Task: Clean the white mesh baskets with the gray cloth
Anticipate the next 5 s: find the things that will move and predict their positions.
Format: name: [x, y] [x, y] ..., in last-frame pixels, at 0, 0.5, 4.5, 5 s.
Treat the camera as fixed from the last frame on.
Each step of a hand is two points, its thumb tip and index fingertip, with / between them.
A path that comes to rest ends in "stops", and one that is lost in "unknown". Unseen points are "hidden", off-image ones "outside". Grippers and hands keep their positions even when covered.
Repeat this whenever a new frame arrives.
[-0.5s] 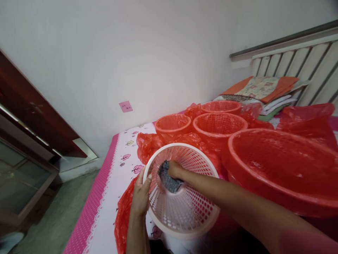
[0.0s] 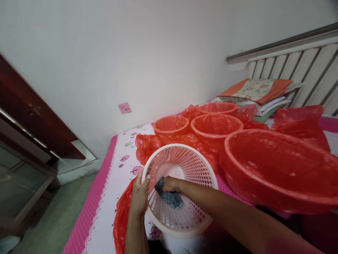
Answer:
gray cloth: hidden [167, 191] [156, 196] [169, 212]

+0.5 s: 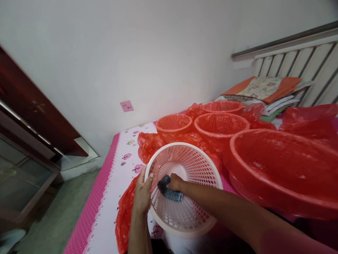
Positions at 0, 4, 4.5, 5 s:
gray cloth: [170, 190] [159, 195] [172, 212] [188, 213]
right hand: [165, 181]/[167, 179] [167, 223]/[151, 199] [174, 238]/[168, 227] [197, 234]/[191, 233]

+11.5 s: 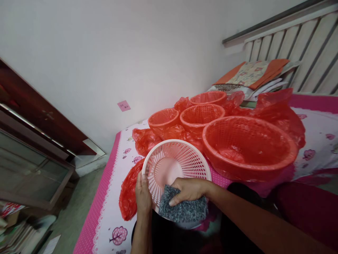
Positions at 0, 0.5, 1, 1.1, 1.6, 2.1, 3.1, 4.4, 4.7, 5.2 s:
white mesh basket: [176, 175] [160, 165] [156, 162] stops
gray cloth: [182, 206] [175, 176] [183, 177] [183, 181] [189, 201] [193, 200] [180, 209] [183, 190] [196, 183] [199, 184]
left hand: [143, 172]/[147, 167] [138, 163]/[137, 159] [135, 169]/[129, 161] [156, 181]/[151, 167] [180, 196]/[181, 181] [167, 193]/[168, 187] [169, 201]/[165, 187] [178, 197]/[167, 183] [177, 198]/[179, 190] [152, 182]/[153, 183]
right hand: [170, 208]/[167, 207] [178, 166]/[174, 163] [190, 166]/[186, 164] [189, 172]/[184, 169] [189, 192]/[180, 184] [196, 183]/[190, 178] [194, 194]/[177, 192] [191, 194]/[179, 192] [194, 181]/[189, 178] [201, 187]/[195, 170]

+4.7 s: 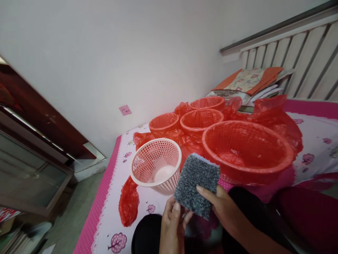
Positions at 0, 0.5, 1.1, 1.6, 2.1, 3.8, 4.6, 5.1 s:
white mesh basket: [157, 166] [157, 166] [168, 186] [169, 184] [170, 185] hidden [167, 178] [167, 184]
gray cloth: [197, 186] [200, 187] [197, 191] [161, 168] [161, 179] [186, 212] [181, 212] [172, 197]
left hand: [178, 201]/[180, 193] [153, 185]/[154, 187] [180, 215]/[176, 204] [173, 212]/[170, 202] [174, 212]/[171, 204] unknown
right hand: [195, 184]/[190, 181] [202, 190]/[196, 174] [200, 191]/[194, 176] [172, 170]/[164, 168] [161, 182]/[162, 176] [187, 211]/[187, 214] [184, 213]/[179, 210] [180, 198]/[174, 198]

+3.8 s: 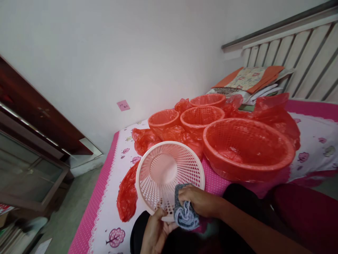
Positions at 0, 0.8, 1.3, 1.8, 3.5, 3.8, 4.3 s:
white mesh basket: hidden [167, 175] [167, 180] [168, 185] [170, 184] [169, 184] [167, 180]
gray cloth: [185, 208] [180, 208] [171, 193] [159, 173] [174, 208] [186, 199] [186, 206]
right hand: [186, 207]/[187, 210] [183, 208]/[178, 206] [180, 194]/[173, 194] [158, 177]/[160, 172] [179, 209]/[171, 213] [179, 202]/[181, 205] [179, 205]/[177, 203]

